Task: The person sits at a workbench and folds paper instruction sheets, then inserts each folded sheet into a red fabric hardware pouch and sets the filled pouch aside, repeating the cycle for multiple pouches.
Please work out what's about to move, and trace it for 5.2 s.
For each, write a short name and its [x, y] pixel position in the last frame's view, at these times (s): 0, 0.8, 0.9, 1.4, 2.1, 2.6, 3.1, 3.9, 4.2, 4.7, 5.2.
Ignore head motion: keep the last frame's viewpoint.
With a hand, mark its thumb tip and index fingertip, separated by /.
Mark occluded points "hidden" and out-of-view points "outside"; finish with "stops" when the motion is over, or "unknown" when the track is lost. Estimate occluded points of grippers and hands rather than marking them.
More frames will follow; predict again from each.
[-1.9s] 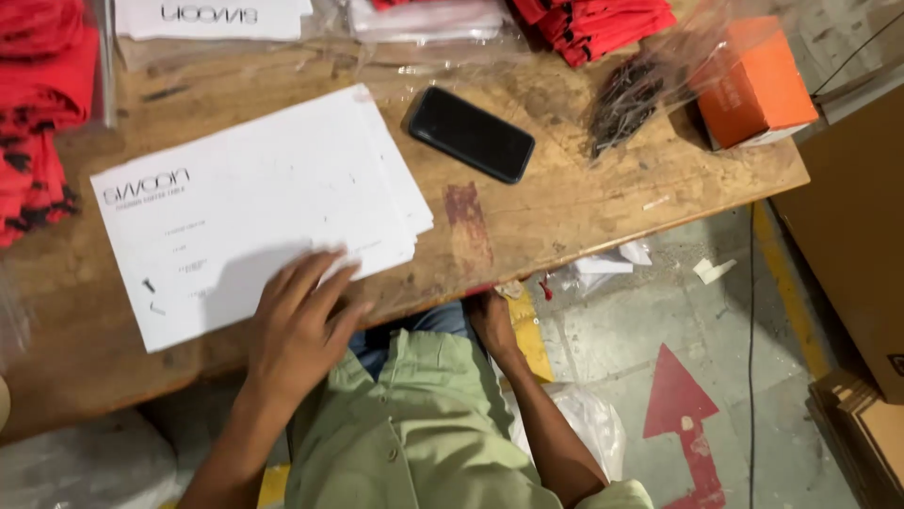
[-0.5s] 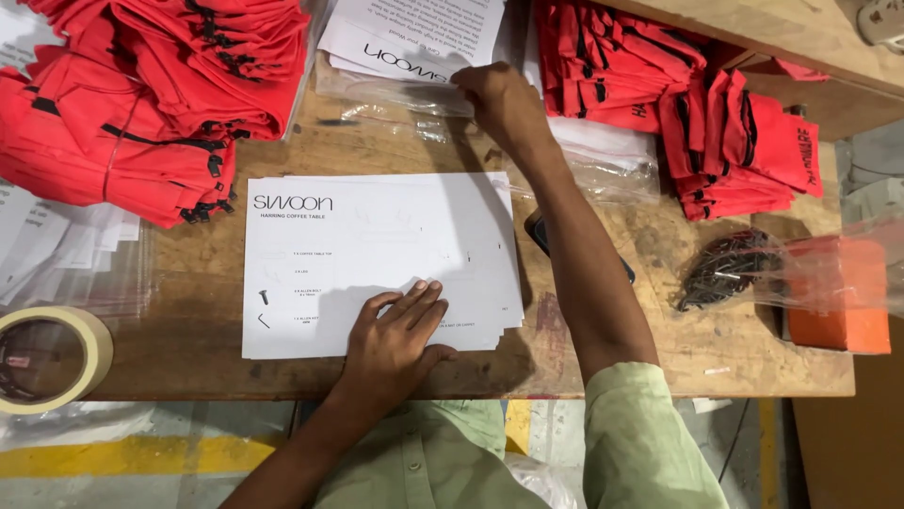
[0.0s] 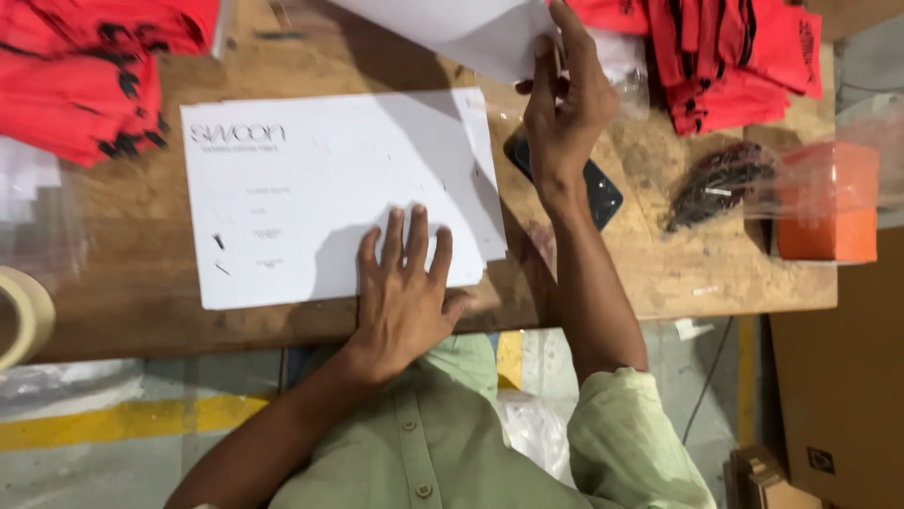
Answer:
white coffee table instruction sheet: [333, 198] [333, 198] [333, 198] [333, 198] [256, 241] [244, 297] [392, 245] [398, 217] [394, 230] [391, 264] [390, 266]
white Swoon care text sheet: [459, 31] [387, 146] [376, 133] [374, 114] [388, 253] [434, 300] [424, 265] [402, 188] hidden hidden hidden
left hand: [470, 297]/[439, 229] [476, 280]/[446, 234] [473, 279]/[446, 232] [457, 263]/[443, 234] [215, 263]/[237, 256] [365, 311]/[393, 312] [453, 343]/[484, 345] [286, 212]/[248, 183] [274, 224]/[231, 147] [278, 213]/[272, 193] [267, 215]/[261, 211]
right hand: [542, 56]/[549, 10] [482, 153]/[484, 128] [480, 160]/[479, 131] [475, 159]/[478, 129] [535, 236]/[545, 245] [510, 238]/[508, 242] [523, 250]/[540, 199] [531, 217]/[581, 149] [478, 209]/[517, 131] [460, 235]/[504, 155] [448, 241]/[499, 146]

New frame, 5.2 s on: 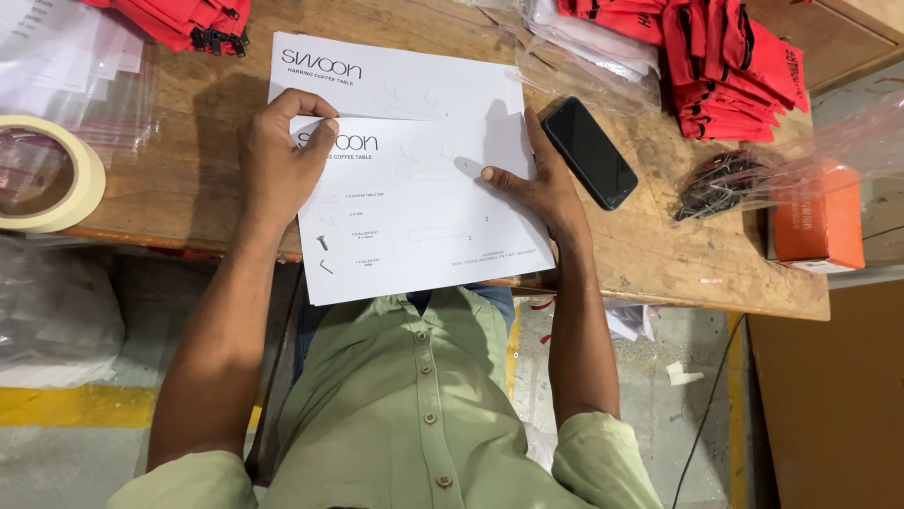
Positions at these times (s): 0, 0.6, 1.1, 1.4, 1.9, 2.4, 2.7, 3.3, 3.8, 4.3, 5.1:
white coffee table instruction sheet: [421, 205] [404, 204] [412, 205] [411, 200] [412, 197] [424, 154] [433, 154] [439, 161] [390, 161] stops
left hand: [332, 122]/[327, 117] [309, 121]/[316, 109] [315, 114]/[321, 108] [313, 120]/[319, 116] [320, 117]/[318, 100] [299, 104]/[313, 89] [300, 113]/[311, 88] [300, 146]/[312, 85] [306, 125]/[295, 67] [305, 120]/[299, 67] [313, 132]/[310, 69]
right hand: [480, 177]/[527, 109] [508, 287]/[551, 194] [506, 285]/[545, 203] [507, 284]/[543, 203] [519, 256]/[553, 195] [493, 188]/[494, 167] [490, 188]/[489, 169] [506, 173]/[504, 163] [423, 235]/[389, 202] [418, 251]/[380, 213] [400, 167]/[410, 124]

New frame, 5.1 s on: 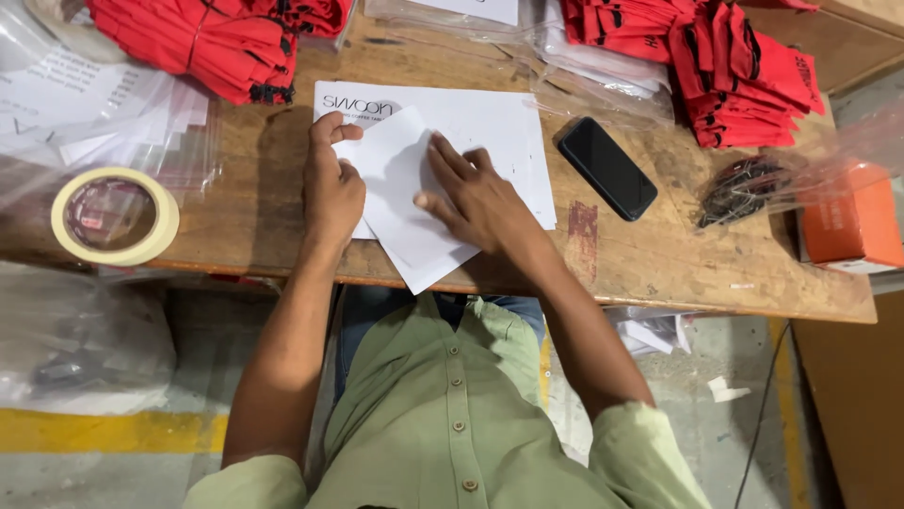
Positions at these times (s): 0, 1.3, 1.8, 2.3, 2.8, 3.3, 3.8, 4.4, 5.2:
white coffee table instruction sheet: [407, 198] [425, 169] [453, 138] [431, 148] [427, 146] [424, 155] [428, 160] [421, 163] [415, 182]
left hand: [340, 169]/[339, 114] [386, 135]/[376, 75] [461, 245]/[451, 208] [448, 239]/[431, 211] [444, 234]/[430, 208] [459, 211]/[438, 210] [460, 212]/[482, 181] [456, 221]/[476, 189] [428, 188]/[404, 131]
right hand: [422, 198]/[429, 158] [466, 163]/[465, 151] [492, 159]/[494, 139] [466, 182]/[436, 157] [460, 188]/[428, 164] [486, 186]/[481, 128] [508, 244]/[491, 203] [506, 224]/[490, 186] [446, 172]/[441, 154]

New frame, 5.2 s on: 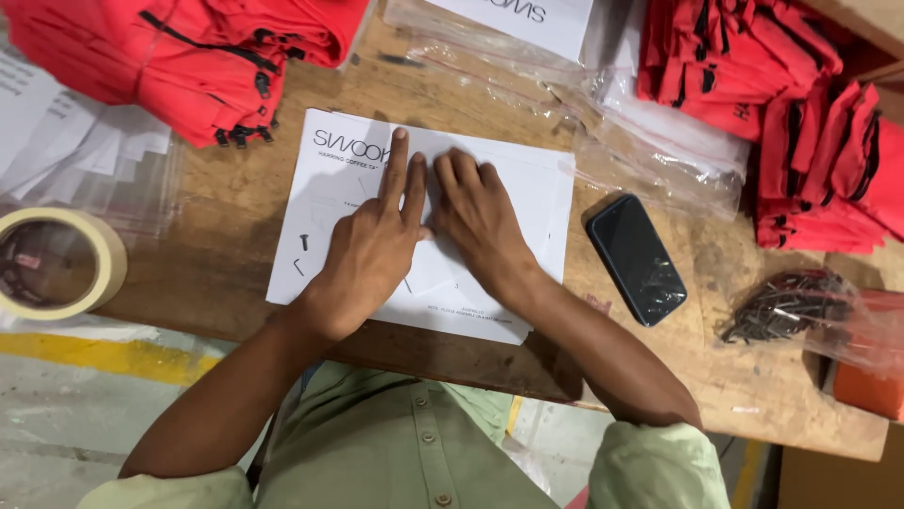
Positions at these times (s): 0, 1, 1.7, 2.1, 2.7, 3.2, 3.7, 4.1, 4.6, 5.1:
white coffee table instruction sheet: [417, 219] [405, 216] [475, 217] [472, 225] [326, 215] [600, 228] [545, 251] [550, 238] [565, 203] [523, 270]
red fabric hardware pouch: hidden hidden outside outside [451, 207] [422, 204] [451, 218] [458, 218] [439, 207] [444, 214]
left hand: [430, 231]/[413, 160] [423, 233]/[409, 193] [404, 244]/[409, 212] [419, 260]/[422, 229] [306, 261]/[310, 262] [506, 250]/[496, 201] [504, 246]/[502, 228] [479, 271]/[476, 262] [472, 263]/[467, 241] [471, 249]/[460, 251]
right hand: [458, 210]/[456, 186] [433, 165]/[428, 122] outside outside [508, 203]/[522, 176] [610, 248]/[716, 202] [528, 258]/[518, 239] [533, 242]/[522, 238] [542, 239]/[557, 217] [501, 309]/[511, 279]

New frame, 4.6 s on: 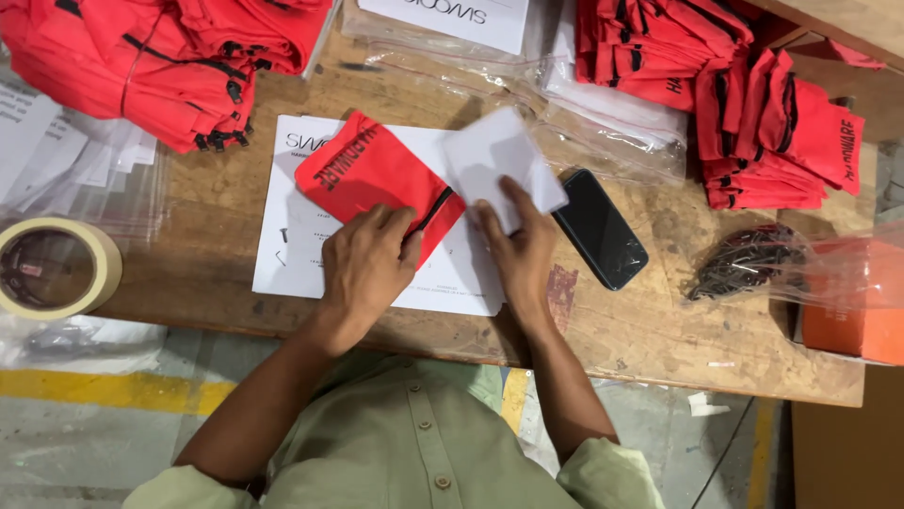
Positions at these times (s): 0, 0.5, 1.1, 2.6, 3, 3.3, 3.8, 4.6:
white coffee table instruction sheet: [501, 170] [471, 239] [470, 230] [434, 250] [451, 251] hidden hidden hidden
red fabric hardware pouch: [379, 184] [386, 191] [366, 183] [372, 173] [384, 191] [399, 217] [447, 252] [829, 152]
left hand: [417, 235]/[409, 214] [416, 223]/[406, 225] [423, 209]/[411, 199] [416, 228]/[425, 206] [431, 257]/[445, 230] [433, 262]/[448, 232] [416, 283]/[434, 272] [435, 286]/[447, 257]
right hand: [483, 206]/[498, 184] [452, 277]/[462, 249] [477, 255]/[536, 200] [439, 270]/[439, 263] [434, 265]/[440, 271] [430, 261]/[443, 241] [474, 244]/[503, 198] [792, 118]/[864, 114]

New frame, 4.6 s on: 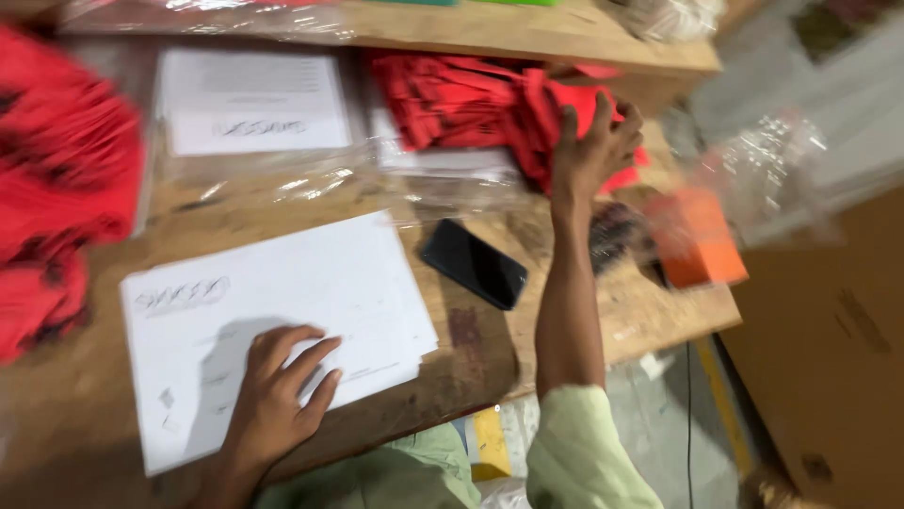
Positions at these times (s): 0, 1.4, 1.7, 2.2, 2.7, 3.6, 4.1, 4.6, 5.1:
red fabric hardware pouch: [593, 130] [575, 114] stops
white coffee table instruction sheet: [275, 339] [275, 339] [256, 327] [250, 325] [240, 325] [247, 332] [240, 331] [177, 354] [141, 389]
white Swoon care text sheet: [254, 102] [254, 102] [254, 102] [254, 102] [254, 102] [254, 102] [200, 85] [241, 276] [300, 347]
left hand: [334, 371]/[334, 340] [344, 393]/[335, 344] [345, 391]/[331, 337] [328, 349]/[309, 317] [280, 329]/[256, 312] [269, 325]/[266, 304] [272, 326]/[270, 304] [173, 341]/[151, 324] [130, 381]/[105, 314]
right hand: [561, 114]/[603, 96] [346, 258]/[348, 227] [348, 267]/[342, 232] [329, 388]/[286, 288] [330, 313]/[365, 220] [295, 131]/[267, 72] [303, 109]/[292, 105] [405, 310]/[364, 306] [415, 325]/[403, 322]

